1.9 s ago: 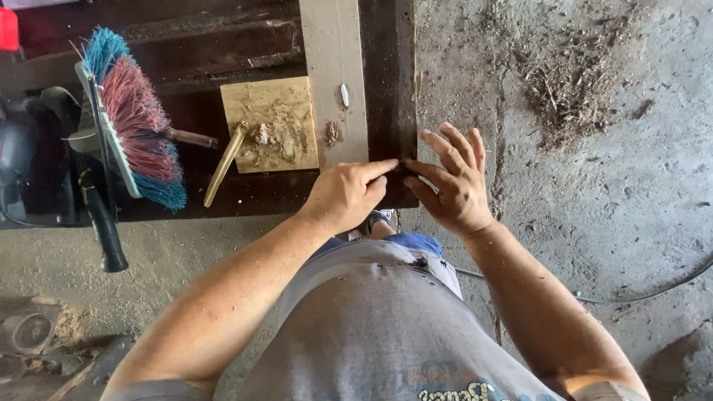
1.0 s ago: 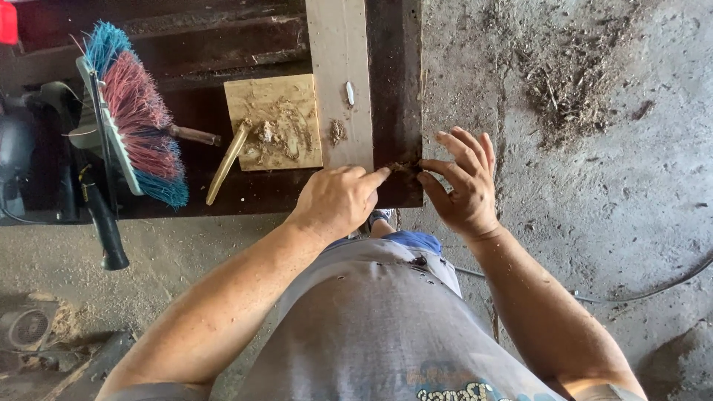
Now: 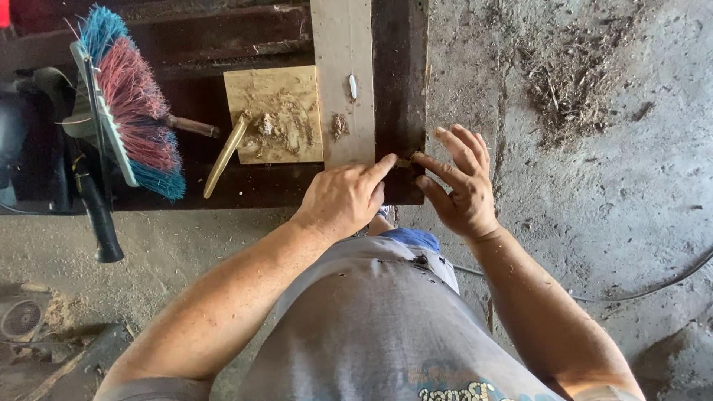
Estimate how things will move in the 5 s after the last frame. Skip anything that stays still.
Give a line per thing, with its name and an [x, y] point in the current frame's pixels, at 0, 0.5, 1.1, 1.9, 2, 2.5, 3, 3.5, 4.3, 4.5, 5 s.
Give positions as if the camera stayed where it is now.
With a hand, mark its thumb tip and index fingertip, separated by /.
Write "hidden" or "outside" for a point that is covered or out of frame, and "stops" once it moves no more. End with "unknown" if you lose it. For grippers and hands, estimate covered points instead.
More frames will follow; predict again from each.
flat wooden stick: [224, 156] [224, 156] [224, 156] [224, 156] [224, 156] [224, 156] [224, 156] [226, 146] [197, 149] [200, 144] [223, 136]
left hand: [379, 184]/[394, 159] [379, 178]/[402, 164] [374, 181]/[390, 171] [381, 181]/[397, 171] [383, 180]/[398, 169] [385, 176]/[402, 167] [360, 178]/[366, 165] [230, 173]/[214, 145] [187, 170]/[198, 149] [189, 165]/[200, 146] [212, 158]/[220, 140]
right hand: [420, 177]/[416, 157] [415, 181]/[416, 161] [402, 189]/[403, 170] [407, 189]/[407, 169] [409, 190]/[410, 174] [419, 180]/[423, 167] [431, 176]/[432, 166] [361, 192]/[358, 185] [228, 184]/[228, 166] [234, 182]/[230, 165] [251, 182]/[247, 170]

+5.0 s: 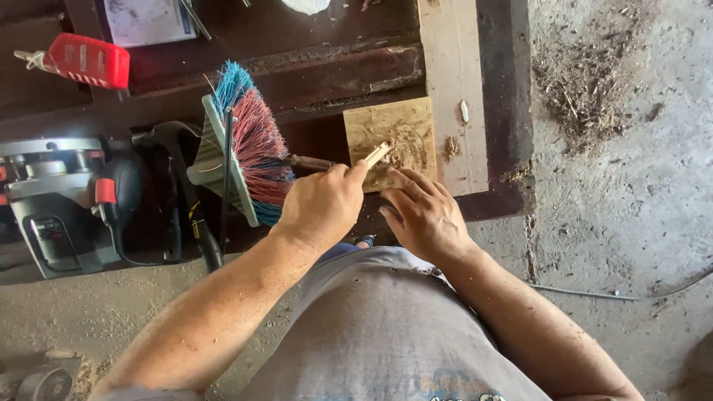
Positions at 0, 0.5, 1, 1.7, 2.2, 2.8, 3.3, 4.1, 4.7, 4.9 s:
flat wooden stick: [363, 166] [365, 178] [435, 218] [533, 209] [535, 206] [528, 208] [520, 211] [500, 214] [542, 213] [569, 209]
left hand: [354, 187]/[359, 170] [359, 196]/[363, 175] [420, 241]/[427, 223] [529, 225]/[524, 210] [534, 222]/[525, 207] [519, 229]/[512, 208] [504, 239]/[519, 211] [487, 245]/[507, 216] [533, 246]/[542, 219] [560, 250]/[567, 221]
right hand: [384, 207]/[384, 195] [386, 219]/[389, 208] [459, 260]/[460, 251] [578, 235]/[576, 226] [581, 234]/[578, 227] [569, 207]/[566, 198] [559, 212]/[556, 203] [566, 223]/[559, 215] [572, 231]/[557, 225] [562, 236]/[555, 239]

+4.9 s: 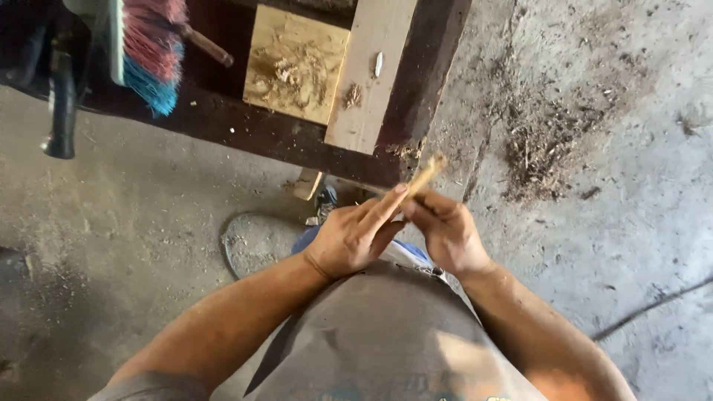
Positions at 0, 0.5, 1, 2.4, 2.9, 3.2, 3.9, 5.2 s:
flat wooden stick: [414, 185] [414, 180] [423, 170] [442, 188] [431, 186] [429, 179] [434, 187] [477, 177]
left hand: [396, 225]/[402, 190] [359, 231]/[372, 204] [358, 232]/[375, 211] [355, 232]/[379, 218] [353, 232]/[377, 219] [353, 232]/[376, 219] [344, 230]/[369, 217] [350, 229]/[373, 214]
right hand: [398, 208]/[393, 210] [426, 187]/[425, 202] [430, 176]/[432, 190] [455, 195]/[450, 216] [443, 195]/[438, 211] [441, 184]/[436, 198] [447, 189]/[443, 206] [478, 179]/[484, 199]

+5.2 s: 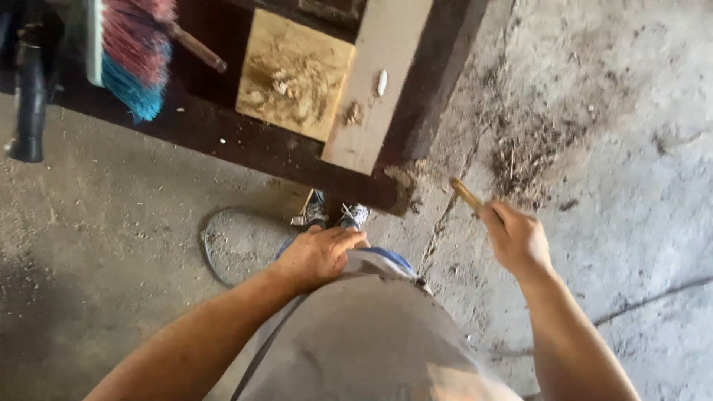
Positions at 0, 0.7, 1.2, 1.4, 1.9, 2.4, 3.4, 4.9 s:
flat wooden stick: [476, 204] [485, 205] [410, 186] [334, 180] [178, 94] [211, 61] [212, 65] [216, 78]
left hand: [346, 249]/[369, 235] [339, 250]/[362, 235] [373, 232]/[384, 204] [336, 196]/[351, 199] [165, 107]/[180, 95] [187, 58]/[195, 64] [195, 70]/[213, 67] [220, 83]/[232, 76]
right hand: [478, 206]/[481, 225] [494, 210]/[483, 230] [418, 211]/[414, 202] [329, 203]/[347, 176] [240, 156]/[243, 115] [253, 140]/[268, 99] [259, 131]/[270, 102] [272, 106]/[260, 102]

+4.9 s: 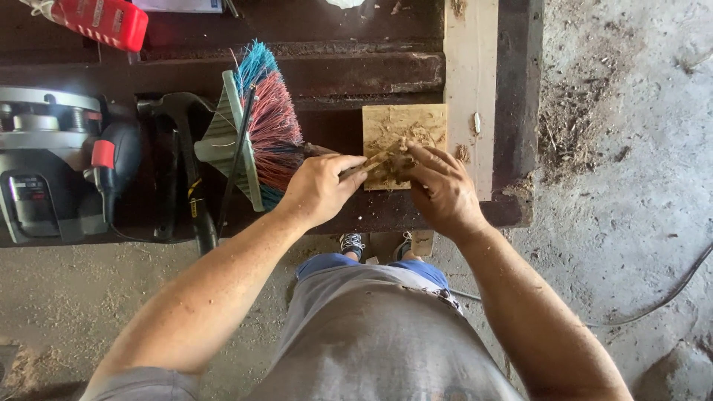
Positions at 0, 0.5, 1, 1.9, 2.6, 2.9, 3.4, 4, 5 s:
flat wooden stick: [356, 169] [356, 170] [366, 184] [534, 186] [537, 189] [557, 183] [523, 197] [544, 195] [589, 185]
left hand: [364, 172]/[365, 163] [351, 178]/[354, 164] [355, 196]/[358, 180] [511, 191]/[535, 185] [528, 193]/[530, 192] [549, 190]/[549, 189] [509, 212]/[523, 201] [531, 209]/[546, 196] [587, 194]/[584, 188]
right hand: [413, 175]/[402, 175] [396, 178]/[403, 146] [419, 220]/[416, 205] [552, 243]/[558, 234] [576, 222]/[576, 212] [575, 219]/[576, 207] [569, 216]/[569, 202] [564, 212]/[560, 196] [564, 233]/[558, 214]

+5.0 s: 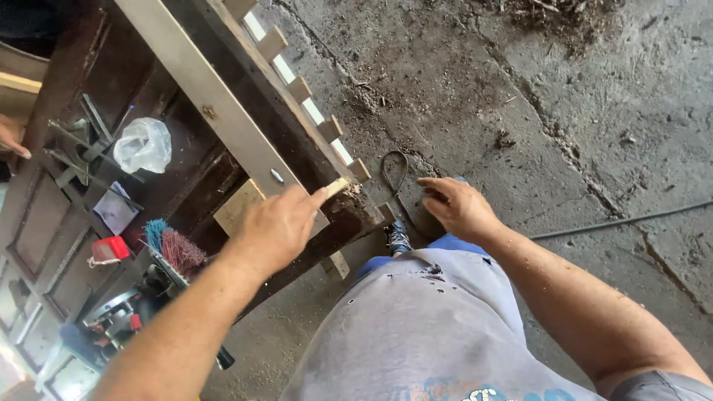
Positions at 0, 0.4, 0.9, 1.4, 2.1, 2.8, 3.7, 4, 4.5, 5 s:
flat wooden stick: [320, 197] [323, 213] [335, 210] [325, 224] [333, 213] [317, 237] [323, 251] [323, 252] [335, 252] [336, 223]
left hand: [309, 213]/[326, 197] [322, 239]/[323, 212] [331, 236]/[336, 212] [327, 251]/[327, 225] [330, 237]/[335, 213] [325, 262]/[318, 237] [334, 274]/[327, 250] [335, 276]/[326, 251] [342, 275]/[335, 250] [346, 247]/[340, 219]
right hand: [425, 200]/[421, 180] [352, 215]/[356, 184] [348, 215]/[350, 181] [346, 222]/[349, 181] [353, 214]/[349, 180] [347, 229]/[346, 183] [348, 236]/[349, 186] [352, 226]/[349, 185] [357, 228]/[350, 190] [370, 233]/[359, 196]

